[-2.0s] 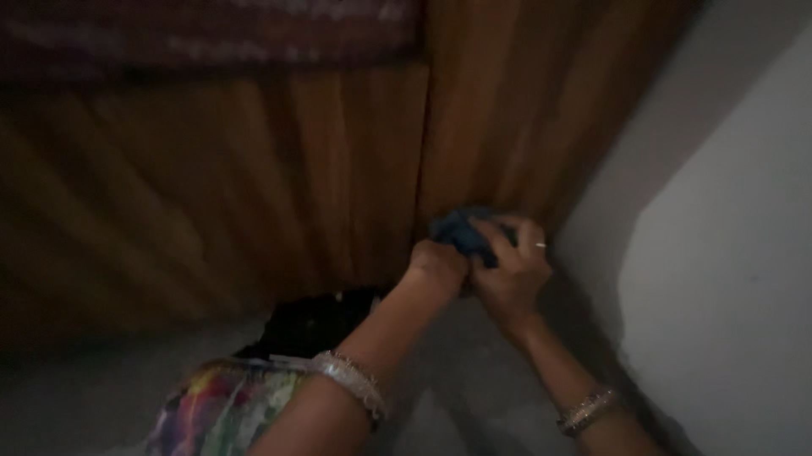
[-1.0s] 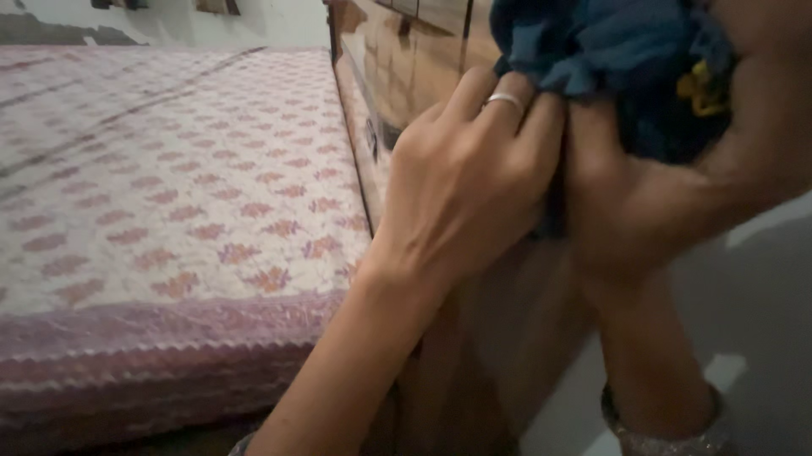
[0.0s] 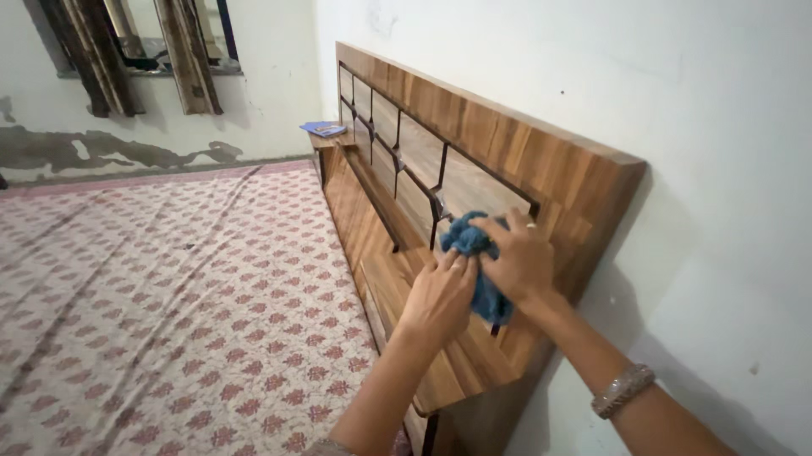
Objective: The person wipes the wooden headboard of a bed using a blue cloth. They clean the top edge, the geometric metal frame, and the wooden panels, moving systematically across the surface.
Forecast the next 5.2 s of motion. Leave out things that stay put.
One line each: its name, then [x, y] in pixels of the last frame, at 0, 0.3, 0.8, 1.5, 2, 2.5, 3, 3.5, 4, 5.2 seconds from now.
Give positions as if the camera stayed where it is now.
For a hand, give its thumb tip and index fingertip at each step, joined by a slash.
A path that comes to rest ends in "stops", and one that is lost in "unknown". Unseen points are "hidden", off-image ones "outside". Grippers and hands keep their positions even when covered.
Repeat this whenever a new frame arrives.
blue cloth: [480, 260] [494, 241] [544, 95] [581, 130] [541, 160] [531, 160] [502, 146] [468, 134] [468, 136] [498, 160]
left hand: [462, 291]/[469, 257] [467, 295]/[473, 244] [480, 164]/[502, 117] [362, 144]/[391, 112] [430, 134]/[453, 115] [423, 111]/[441, 91] [452, 83]/[476, 54] [521, 68]/[537, 38] [520, 64]/[533, 52] [505, 65]/[514, 59]
right hand: [482, 248]/[474, 222] [502, 222]/[495, 191] [553, 60]/[534, 23] [596, 88]/[574, 71] [543, 153]/[530, 125] [536, 151]/[533, 119] [505, 141]/[507, 102] [485, 135]/[491, 103] [478, 143]/[492, 110] [477, 151]/[483, 129]

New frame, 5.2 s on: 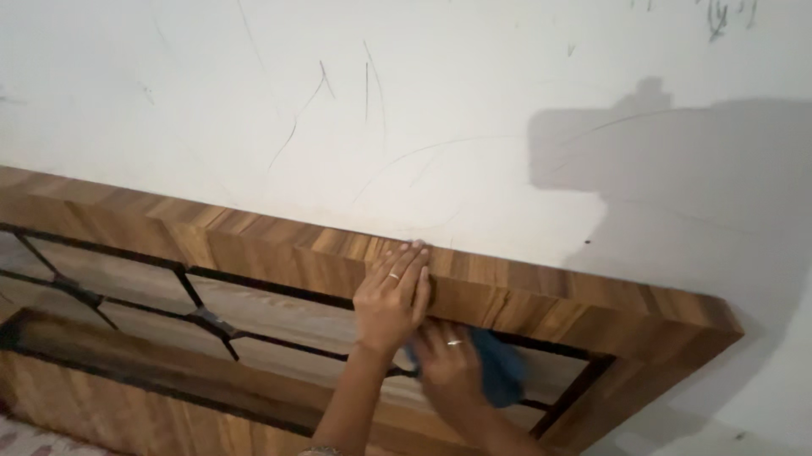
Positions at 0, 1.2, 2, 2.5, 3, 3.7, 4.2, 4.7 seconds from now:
blue cloth: [480, 362] [511, 318] [520, 326] [488, 310] [466, 316] [520, 318] [469, 312] [451, 285]
left hand: [422, 266]/[424, 251] [407, 248]/[412, 242] [413, 255]/[415, 250] [415, 261]/[417, 254] [411, 264]/[415, 251] [382, 250]/[394, 241] [388, 242]/[398, 243] [367, 229]/[386, 224]
right hand: [427, 353]/[414, 325] [507, 326]/[513, 288] [495, 320]/[511, 290] [489, 330]/[486, 285] [490, 297]/[486, 267] [486, 282]/[493, 255] [457, 278]/[461, 252] [447, 302]/[471, 267]

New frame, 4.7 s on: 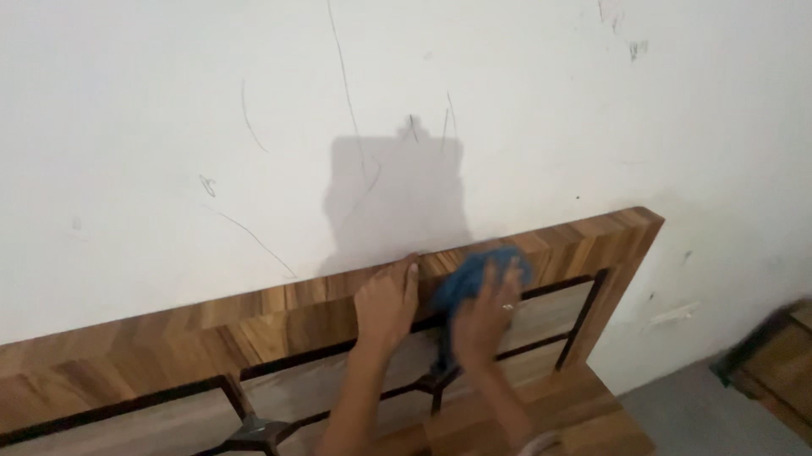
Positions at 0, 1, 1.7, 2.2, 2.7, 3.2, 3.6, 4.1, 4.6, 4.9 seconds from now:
blue cloth: [480, 284] [461, 314] [544, 302] [466, 353] [461, 368] [486, 362] [464, 368] [482, 351] [466, 353] [484, 342]
left hand: [413, 267]/[413, 260] [399, 266]/[402, 266] [409, 267]/[408, 266] [415, 269]/[415, 265] [409, 275]/[407, 271] [406, 276]/[406, 278] [409, 281]/[410, 277] [422, 273]/[421, 271] [433, 365]/[431, 335] [442, 336]/[439, 315]
right hand: [479, 299]/[494, 262] [464, 309]/[462, 274] [550, 283]/[579, 261] [475, 347]/[467, 314] [476, 350]/[469, 318] [503, 343]/[493, 313] [483, 349]/[472, 319] [499, 347]/[492, 314] [459, 365]/[453, 346] [471, 357]/[469, 332]

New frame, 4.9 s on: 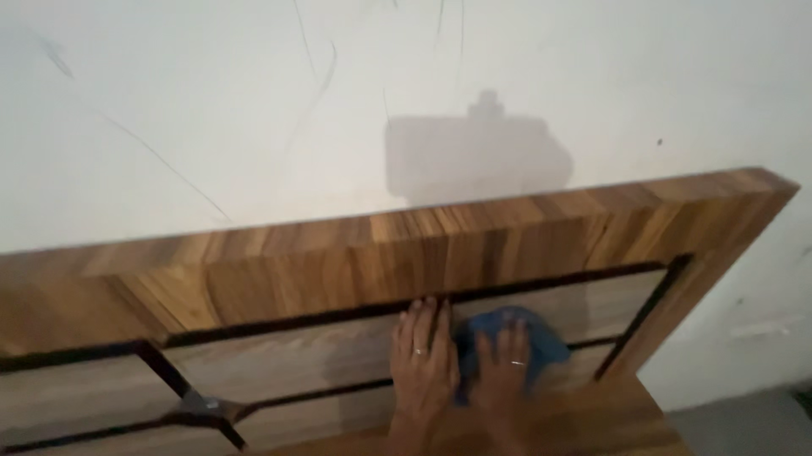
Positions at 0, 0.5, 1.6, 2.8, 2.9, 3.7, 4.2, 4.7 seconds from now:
blue cloth: [507, 347] [497, 346] [489, 342] [527, 340] [532, 337] [497, 361] [460, 357] [482, 368]
left hand: [443, 333]/[442, 303] [448, 329]/[446, 304] [459, 381]/[454, 344] [472, 388]/[472, 353] [476, 390]/[478, 356] [460, 407]/[457, 368] [456, 407]/[453, 366] [452, 409]/[450, 371]
right hand: [488, 363]/[488, 331] [475, 354]/[475, 338] [478, 343]/[478, 326] [520, 339]/[537, 310] [528, 336]/[539, 309] [504, 367]/[514, 343] [459, 374]/[456, 349] [493, 369]/[486, 337]

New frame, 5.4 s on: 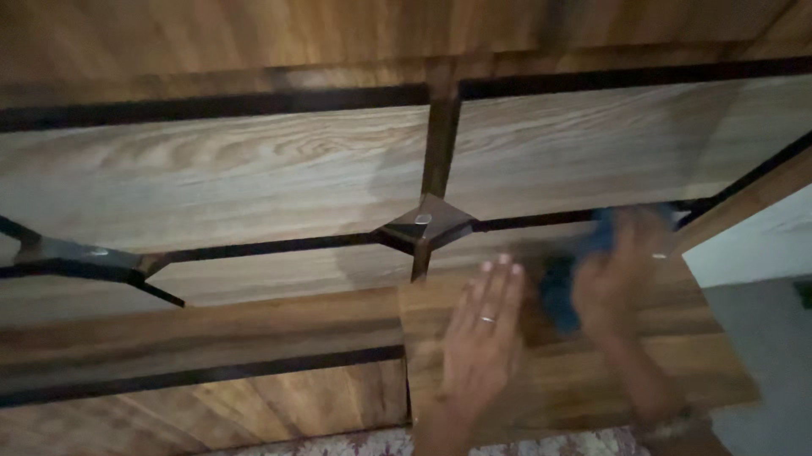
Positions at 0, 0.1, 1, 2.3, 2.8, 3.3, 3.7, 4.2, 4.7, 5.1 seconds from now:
blue cloth: [594, 260] [597, 258] [620, 263] [512, 286] [488, 287] [466, 288] [470, 293] [457, 297] [441, 299] [410, 319]
left hand: [509, 319]/[511, 266] [528, 324]/[538, 271] [530, 326]/[535, 270] [444, 335]/[435, 289] [452, 350]/[446, 300] [426, 351]/[420, 301] [402, 353]/[387, 307] [375, 352]/[364, 304] [350, 350]/[334, 302] [303, 354]/[281, 310]
right hand: [604, 251]/[620, 206] [590, 262]/[598, 220] [671, 237]/[704, 197] [459, 314]/[448, 273] [454, 284]/[447, 259] [477, 268]/[465, 245] [385, 295]/[372, 263] [458, 298]/[461, 263] [370, 283]/[360, 247] [347, 294]/[315, 265]

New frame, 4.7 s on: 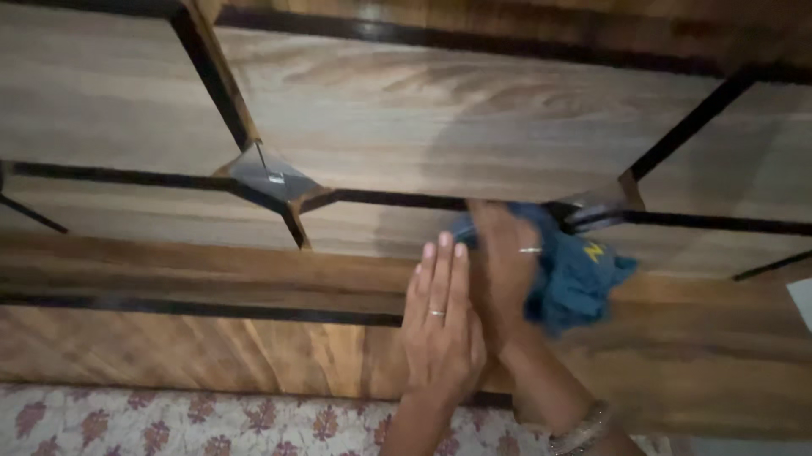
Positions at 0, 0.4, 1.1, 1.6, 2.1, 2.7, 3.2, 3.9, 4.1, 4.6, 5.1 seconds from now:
blue cloth: [556, 266] [521, 281] [396, 254] [374, 263] [386, 287] [419, 193] [320, 124] [293, 148] [435, 175] [279, 152] [308, 118]
left hand: [458, 301]/[454, 249] [413, 295]/[403, 248] [356, 300]/[340, 254] [336, 303]/[317, 254] [317, 295]/[290, 241] [456, 266]/[374, 201] [338, 149]/[329, 37] [345, 175]/[344, 96] [479, 187]/[512, 122] [351, 173]/[345, 86] [294, 182]/[315, 86]
right hand: [479, 241]/[477, 202] [453, 249]/[432, 213] [307, 250]/[285, 219] [310, 255]/[301, 236] [374, 251]/[350, 223] [490, 156]/[454, 63] [489, 174]/[479, 57] [476, 192]/[448, 93] [571, 230]/[597, 108] [472, 217]/[442, 87] [393, 168]/[373, 79]

